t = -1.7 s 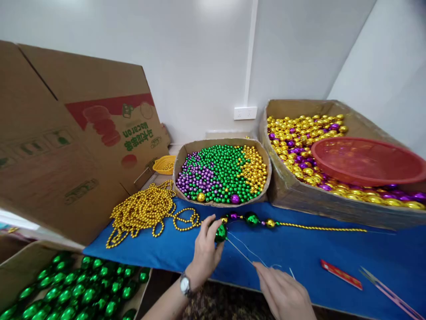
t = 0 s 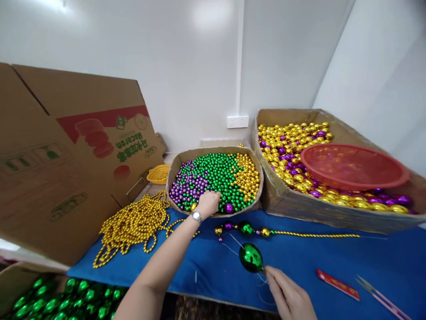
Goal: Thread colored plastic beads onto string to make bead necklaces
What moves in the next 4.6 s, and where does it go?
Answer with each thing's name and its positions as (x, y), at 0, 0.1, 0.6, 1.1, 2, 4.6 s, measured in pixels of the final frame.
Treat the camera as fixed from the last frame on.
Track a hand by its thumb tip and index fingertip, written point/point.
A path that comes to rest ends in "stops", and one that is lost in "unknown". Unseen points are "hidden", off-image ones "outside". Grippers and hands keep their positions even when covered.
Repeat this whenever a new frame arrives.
large green bead: (251, 258) (252, 256) (258, 257) (258, 249) (253, 248) (211, 243)
long needle with white thread: (240, 244) (240, 242) (246, 244) (249, 237) (261, 256) (359, 235)
small gold bead: hidden hidden hidden (229, 198) (242, 234) (220, 255)
left hand: (217, 201)/(220, 198) (221, 195)/(224, 194) (218, 199)/(224, 198) (229, 197)/(230, 196) (241, 230)/(241, 229) (175, 223)/(177, 213)
right hand: (270, 276)/(261, 267) (271, 277)/(262, 266) (279, 279)/(268, 268) (277, 273)/(267, 263) (269, 266)/(262, 258) (351, 259)/(341, 249)

